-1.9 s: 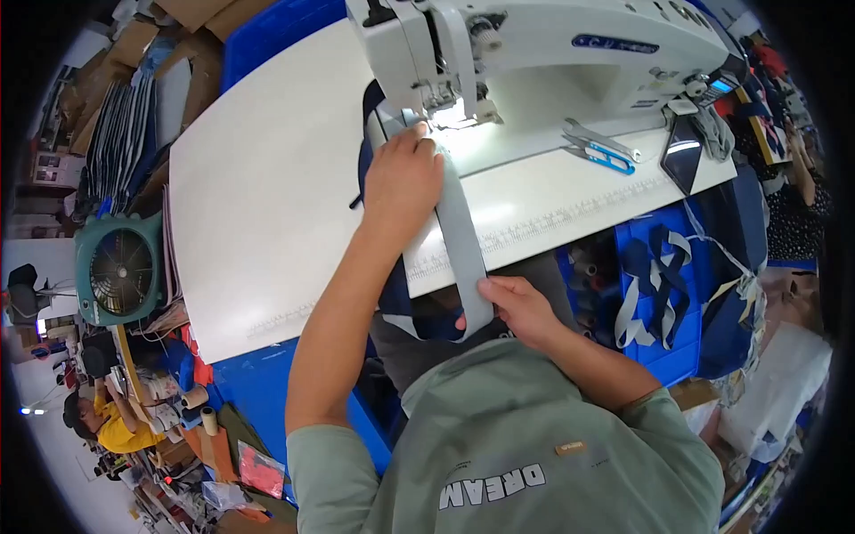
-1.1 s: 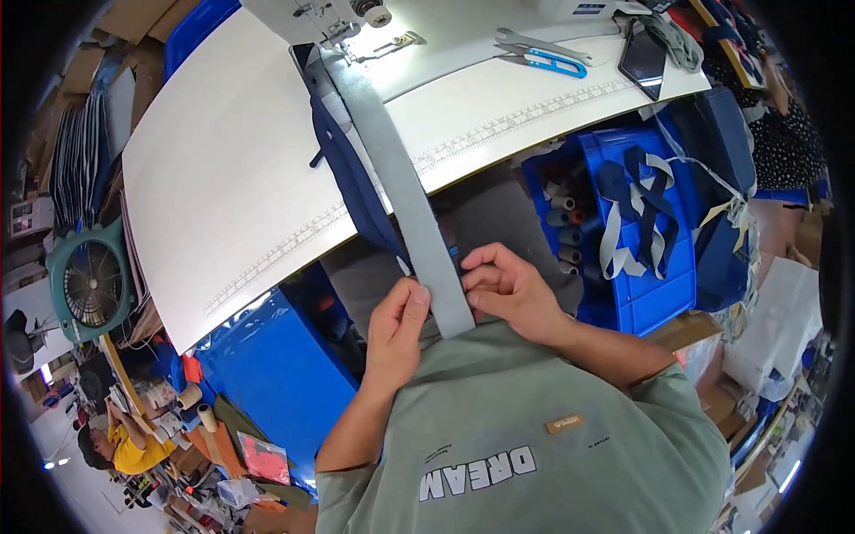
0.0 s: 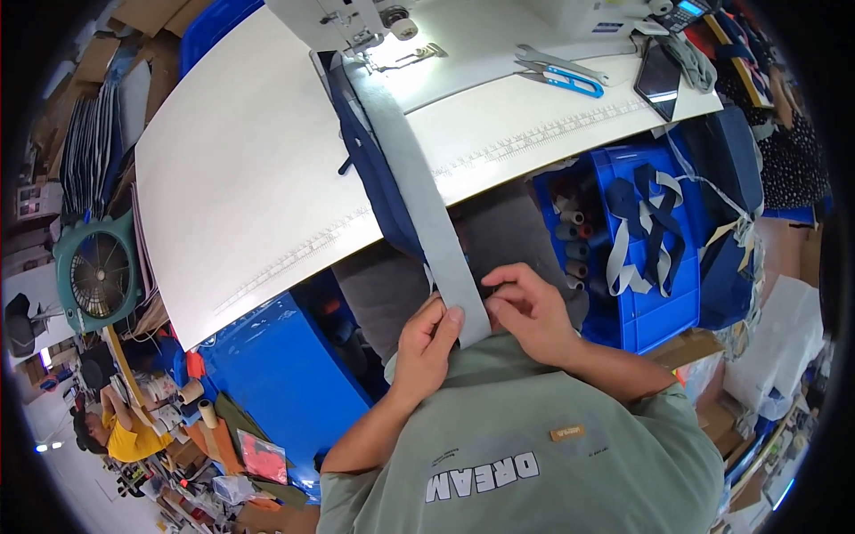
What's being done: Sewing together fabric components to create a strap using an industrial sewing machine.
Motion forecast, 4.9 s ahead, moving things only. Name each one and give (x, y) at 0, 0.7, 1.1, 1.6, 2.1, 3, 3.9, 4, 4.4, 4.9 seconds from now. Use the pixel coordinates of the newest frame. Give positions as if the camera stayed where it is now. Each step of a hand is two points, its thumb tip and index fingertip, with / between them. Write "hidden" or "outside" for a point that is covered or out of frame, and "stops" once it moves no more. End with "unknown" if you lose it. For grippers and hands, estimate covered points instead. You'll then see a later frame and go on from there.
navy and gray fabric strap: (422, 207) (438, 223) (416, 190) (417, 188) (419, 185) (394, 144) (417, 211) (421, 215) (421, 210) (423, 189)
left hand: (457, 309)/(470, 309) (426, 177)/(425, 165) (389, 154)/(371, 157) (383, 161)/(376, 163) (406, 166)/(399, 142) (380, 106)/(374, 88) (460, 342)/(455, 335) (466, 344)/(468, 338) (448, 295)/(456, 310) (429, 230)/(424, 224)
right hand: (484, 308)/(485, 290) (492, 320)/(481, 307) (484, 325)/(476, 314) (484, 316)/(474, 307) (482, 312)/(476, 302) (431, 171)/(415, 157) (452, 264)/(445, 282) (455, 275)/(454, 296) (458, 290)/(470, 302) (483, 316)/(471, 304)

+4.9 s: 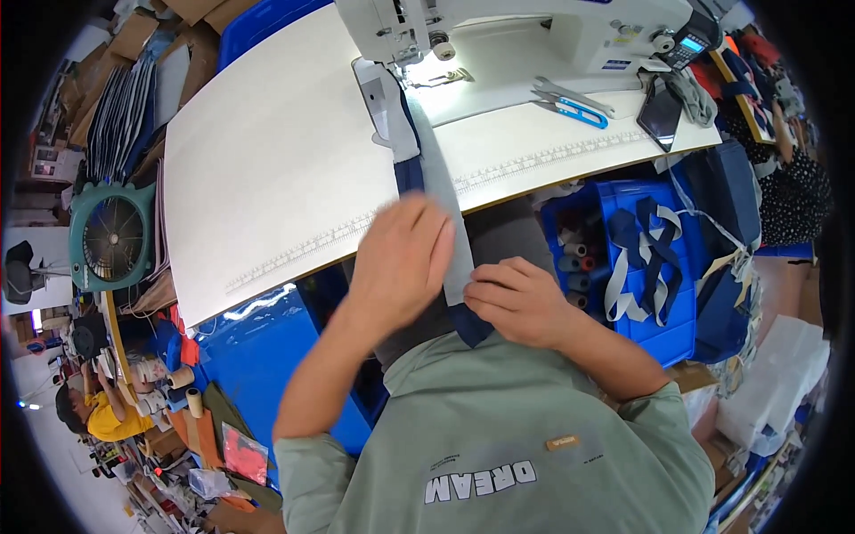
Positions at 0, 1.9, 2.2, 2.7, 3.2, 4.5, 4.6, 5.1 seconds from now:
navy and gray fabric strap: (444, 194) (432, 189) (433, 191) (433, 192) (434, 169) (428, 161) (429, 152) (414, 129)
left hand: (447, 228)/(443, 222) (419, 178)/(407, 181) (411, 180)/(404, 182) (416, 181)/(409, 165) (427, 164)/(424, 144) (418, 169)/(423, 154) (418, 160)/(423, 145) (405, 115)/(408, 101)
right hand: (488, 315)/(478, 302) (481, 318)/(471, 305) (481, 318)/(470, 304) (478, 318)/(466, 304) (474, 252)/(458, 235) (464, 219)/(439, 190) (462, 213)/(437, 183) (450, 183)/(428, 153)

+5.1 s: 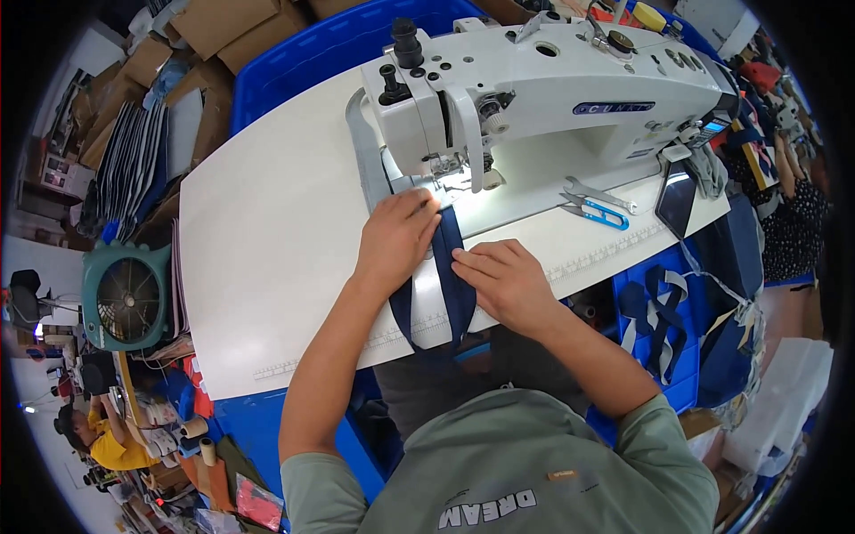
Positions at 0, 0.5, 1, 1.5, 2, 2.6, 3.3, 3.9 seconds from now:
navy and gray fabric strap: (446, 238) (446, 243) (440, 230) (432, 231) (387, 299) (413, 425) (240, 441) (308, 384)
left hand: (437, 220)/(439, 206) (441, 218)/(435, 200) (436, 200)/(422, 184) (420, 218)/(409, 191) (397, 312)/(389, 288) (364, 512)/(384, 481) (133, 402)/(130, 380) (171, 418)/(165, 395)
right hand: (479, 293)/(460, 267) (474, 296)/(457, 271) (472, 283)/(456, 260) (442, 289)/(433, 277) (461, 391)/(451, 389) (457, 351)/(455, 347) (362, 481)/(339, 467) (505, 311)/(458, 294)

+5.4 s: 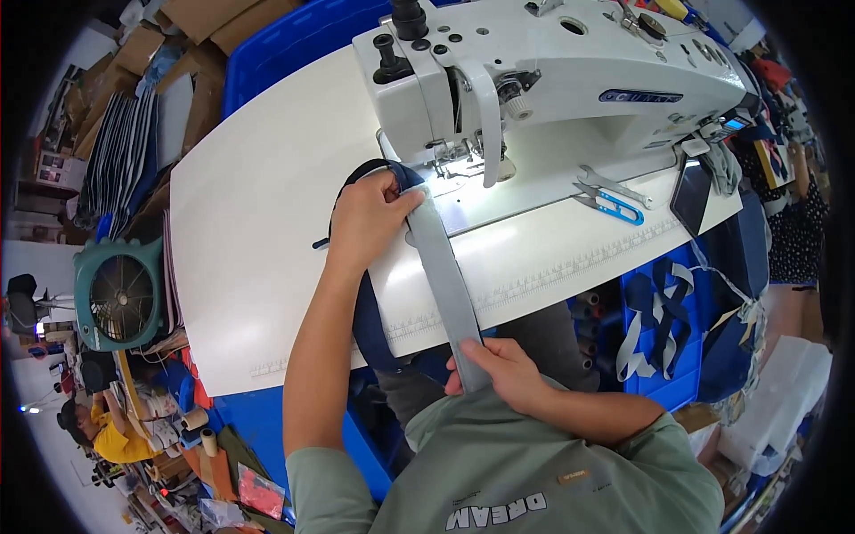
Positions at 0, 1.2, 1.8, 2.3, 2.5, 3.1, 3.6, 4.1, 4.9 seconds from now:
navy and gray fabric strap: (438, 264) (453, 257) (458, 271) (459, 272) (461, 272) (460, 275) (459, 272) (459, 273) (465, 279)
left hand: (417, 197)/(396, 207) (429, 178)/(416, 186) (442, 211)/(443, 188) (444, 207)/(444, 190) (445, 204)/(446, 187) (444, 206)/(445, 187) (444, 205)/(437, 185) (445, 202)/(434, 173) (413, 239)/(421, 263)
right hand: (465, 342)/(448, 364) (483, 330)/(462, 356) (482, 330)/(461, 353) (479, 333)/(459, 355) (478, 338)/(460, 356) (480, 337)/(459, 360) (479, 331)/(457, 353) (482, 331)/(459, 350) (485, 348)/(467, 365)

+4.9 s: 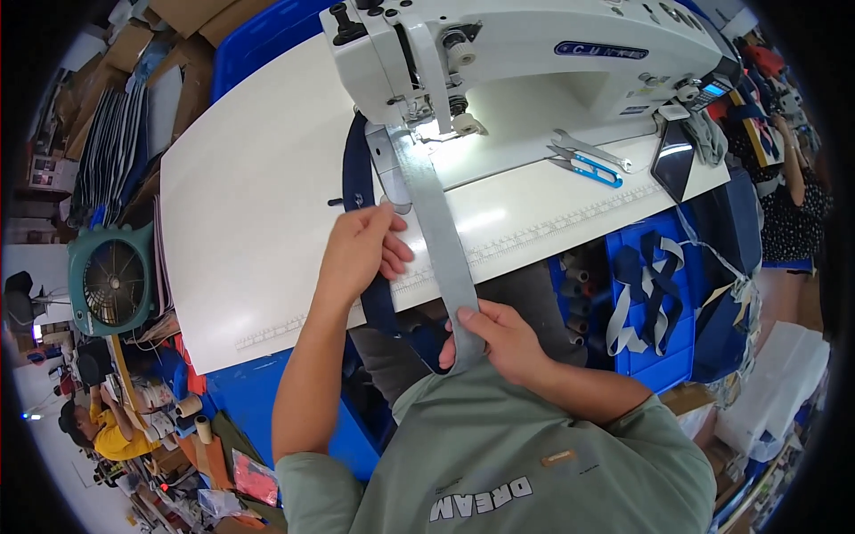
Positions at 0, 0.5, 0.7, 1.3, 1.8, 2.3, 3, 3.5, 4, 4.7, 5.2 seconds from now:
navy and gray fabric strap: (442, 240) (444, 255) (444, 253) (444, 252) (444, 248) (434, 220) (430, 202) (372, 210) hidden hidden hidden
left hand: (390, 202)/(398, 226) (425, 200)/(414, 227) (427, 198)/(416, 221) (432, 182)/(415, 207) (432, 178)/(417, 207) (429, 172)/(414, 200) (412, 153)/(405, 176) (368, 160)/(361, 180) (242, 108)/(238, 97) (260, 185)/(250, 170) (273, 179)/(263, 164)
right hand: (463, 309)/(446, 328) (459, 353)/(449, 378) (461, 348)/(449, 374) (454, 350)/(443, 369) (463, 332)/(445, 364) (464, 324)/(441, 351) (460, 294)/(442, 316) (476, 280)/(476, 282) (561, 315)/(559, 323) (658, 334)/(666, 344) (648, 348)/(650, 354)

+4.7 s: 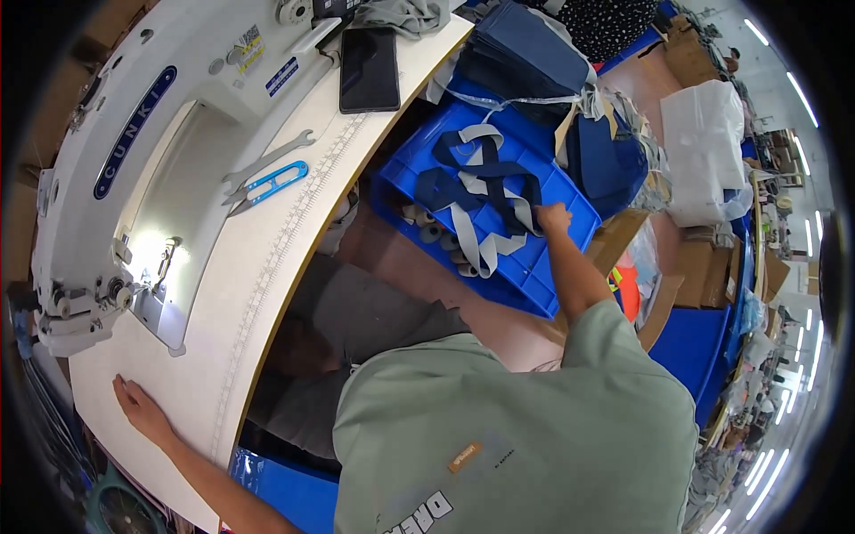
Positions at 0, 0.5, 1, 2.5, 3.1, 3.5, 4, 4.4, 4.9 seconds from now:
navy and gray fabric strap: (497, 176) (506, 179) (604, 79) (170, 488) (151, 507) (164, 495) outside outside outside
right hand: (535, 208)/(552, 210) (535, 228)/(543, 231) (695, 56)/(677, 57) (156, 458)/(148, 435) (136, 430)/(123, 412) (119, 513)/(121, 491) (160, 506)/(150, 488) (222, 500)/(203, 482) outside

